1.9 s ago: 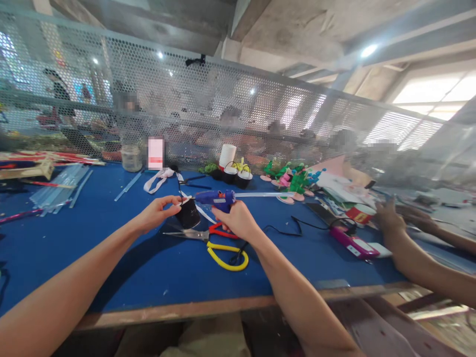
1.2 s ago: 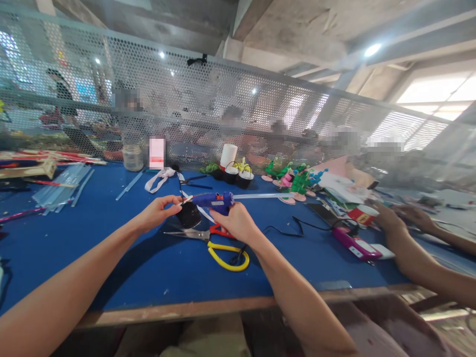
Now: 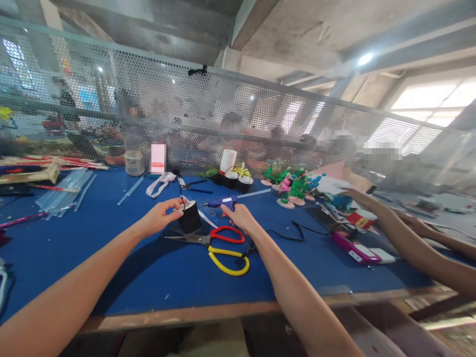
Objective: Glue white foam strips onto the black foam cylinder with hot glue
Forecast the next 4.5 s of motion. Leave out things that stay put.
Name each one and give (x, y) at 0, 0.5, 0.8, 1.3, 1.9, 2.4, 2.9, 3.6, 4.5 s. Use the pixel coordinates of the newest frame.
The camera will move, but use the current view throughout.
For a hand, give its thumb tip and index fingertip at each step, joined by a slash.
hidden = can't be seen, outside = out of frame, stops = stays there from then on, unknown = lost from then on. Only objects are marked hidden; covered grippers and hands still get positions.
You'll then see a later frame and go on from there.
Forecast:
black foam cylinder: (190, 218) (193, 219) (196, 220) (194, 226) (194, 227) (191, 229) (189, 234) (190, 227) (193, 222)
blue hot glue gun: (225, 203) (229, 209) (232, 214) stops
thin black strip: (182, 200) (191, 206) (196, 199) (202, 198) (197, 200) (197, 199) (195, 201) (194, 201) (190, 205)
left hand: (186, 212)/(180, 215) (188, 221)/(189, 224) (190, 224)/(195, 226) (190, 217)/(185, 221) (190, 217)/(185, 222) (193, 223)/(188, 222) (194, 220)/(190, 222) (193, 219)/(188, 220) (192, 215)/(188, 217)
right hand: (221, 206)/(227, 215) (211, 200)/(207, 206) (199, 209)/(198, 215) (207, 205)/(209, 210) (204, 206)/(205, 209) (202, 208)/(204, 213) (198, 213)/(202, 218) (200, 213)/(203, 217) (233, 197)/(233, 202)

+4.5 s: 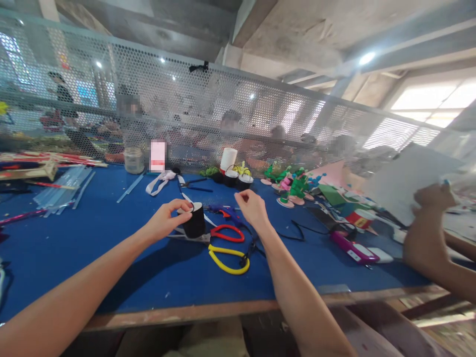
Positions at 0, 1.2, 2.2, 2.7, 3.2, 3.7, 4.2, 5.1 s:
blue hot glue gun: (229, 212) (215, 207) (213, 207) (217, 204) (220, 204) (221, 203) (221, 203) (214, 209)
left hand: (192, 213)/(188, 216) (185, 209)/(181, 212) stops
right hand: (233, 196)/(233, 201) (210, 215)/(210, 218) (210, 216)/(212, 222) (212, 213)/(213, 219) (213, 213)/(215, 221) (213, 212)/(220, 222) (215, 212)/(221, 223) (209, 219)/(216, 228)

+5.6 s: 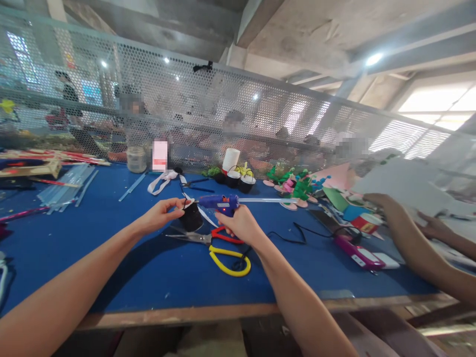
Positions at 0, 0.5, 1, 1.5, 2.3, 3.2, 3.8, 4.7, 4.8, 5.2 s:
black foam cylinder: (190, 217) (191, 217) (194, 217) (197, 224) (195, 223) (195, 225) (189, 225) (193, 228) stops
blue hot glue gun: (222, 203) (225, 199) (233, 203) (238, 212) stops
thin black strip: (184, 202) (184, 201) (189, 203) (197, 205) (203, 202) (199, 196) (196, 198) (196, 199) (201, 199) (217, 206)
left hand: (188, 211)/(179, 213) (188, 211)/(179, 213) (188, 215)/(185, 217) (193, 227)/(193, 230) (193, 215)/(187, 217) (188, 216)/(185, 214) (196, 216)/(195, 216) (197, 218)/(194, 222) stops
right hand: (216, 213)/(223, 223) (217, 209)/(220, 215) (232, 204)/(234, 215) (205, 199)/(196, 210) (211, 204)/(212, 206) (205, 206)/(208, 209) (201, 211)/(204, 213) (203, 215)/(208, 211) (210, 210)/(211, 202) (241, 189)/(240, 182)

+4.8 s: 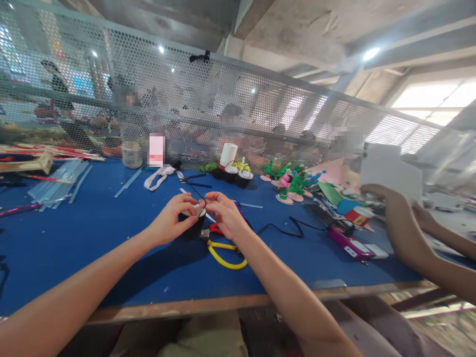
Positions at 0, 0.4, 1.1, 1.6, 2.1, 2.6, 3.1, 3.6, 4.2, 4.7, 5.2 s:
black foam cylinder: (193, 223) (194, 224) (168, 235) (167, 255) (169, 260) (187, 220) (191, 225) (191, 223) (189, 222) (191, 217) (190, 216)
blue hot glue gun: (237, 206) (237, 206) (237, 206) (237, 206) (237, 206) (237, 206) (237, 206) (237, 206) (237, 206) (228, 200) (224, 192)
thin black strip: (199, 194) (215, 201) (187, 199) (193, 205) (190, 233) (197, 202) (197, 211) (200, 207) (186, 199) (186, 201) hidden
left hand: (196, 217)/(194, 220) (196, 216)/(193, 220) (180, 214)/(173, 218) (178, 237)/(172, 240) (184, 243)/(182, 244) (189, 208)/(184, 210) (191, 216)/(188, 220) (191, 216)/(187, 221) (191, 213)/(185, 217) (190, 211)/(186, 213) (188, 204)/(181, 209)
right hand: (208, 205)/(209, 198) (239, 184)/(237, 177) (193, 218)/(193, 222) (200, 174)/(199, 174) (200, 214)/(200, 217) (209, 200)/(204, 199) (202, 209)/(201, 210) (204, 197)/(202, 199) (216, 188)/(217, 194) (230, 205)/(229, 200) (215, 205)/(215, 209)

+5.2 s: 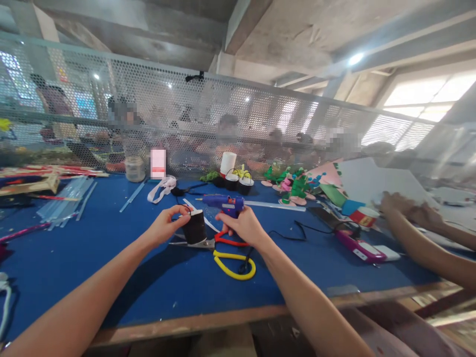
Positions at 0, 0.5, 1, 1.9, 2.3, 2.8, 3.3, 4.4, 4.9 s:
blue hot glue gun: (227, 202) (220, 215) (225, 213) (221, 215) (226, 213) (228, 212) (227, 212) (227, 212) (224, 216)
right hand: (219, 214)/(220, 218) (216, 225)/(224, 234) (221, 223)/(231, 234) (217, 225)/(227, 237) (221, 223)/(233, 236) (223, 222)/(231, 236) (223, 222)/(232, 235) (222, 221)/(231, 233) (218, 226)/(229, 237)

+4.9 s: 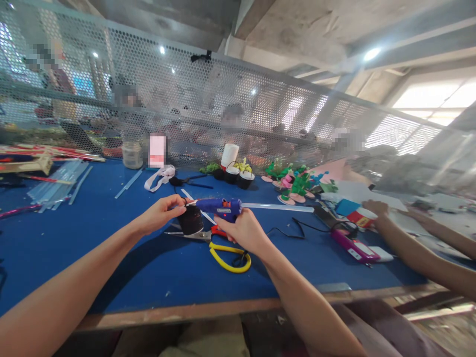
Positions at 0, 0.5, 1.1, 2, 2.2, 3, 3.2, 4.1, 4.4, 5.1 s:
black foam cylinder: (190, 218) (191, 219) (190, 217) (191, 219) (193, 220) (191, 222) (192, 222) (190, 223) (185, 228) (186, 222)
blue hot glue gun: (223, 207) (223, 207) (227, 202) (229, 204) hidden hidden hidden (235, 208) stops
thin black strip: hidden hidden hidden (185, 199) (187, 199) (201, 198) (201, 200) (195, 199) stops
left hand: (188, 207)/(179, 211) (187, 208)/(179, 212) (189, 208)/(178, 211) (188, 212)/(182, 215) (189, 214)/(183, 218) (190, 210)/(183, 215) (189, 209)/(182, 214) (187, 212)/(181, 213) (189, 219)/(183, 217) (189, 217)/(184, 213)
right hand: (215, 218)/(225, 230) (216, 217)/(225, 228) (220, 213)/(225, 223) (230, 199)/(231, 204) (204, 192)/(204, 202) (207, 199)/(209, 202) (207, 203)/(208, 207) (201, 204)/(204, 207) (196, 210)/(201, 214) (198, 211)/(202, 216)

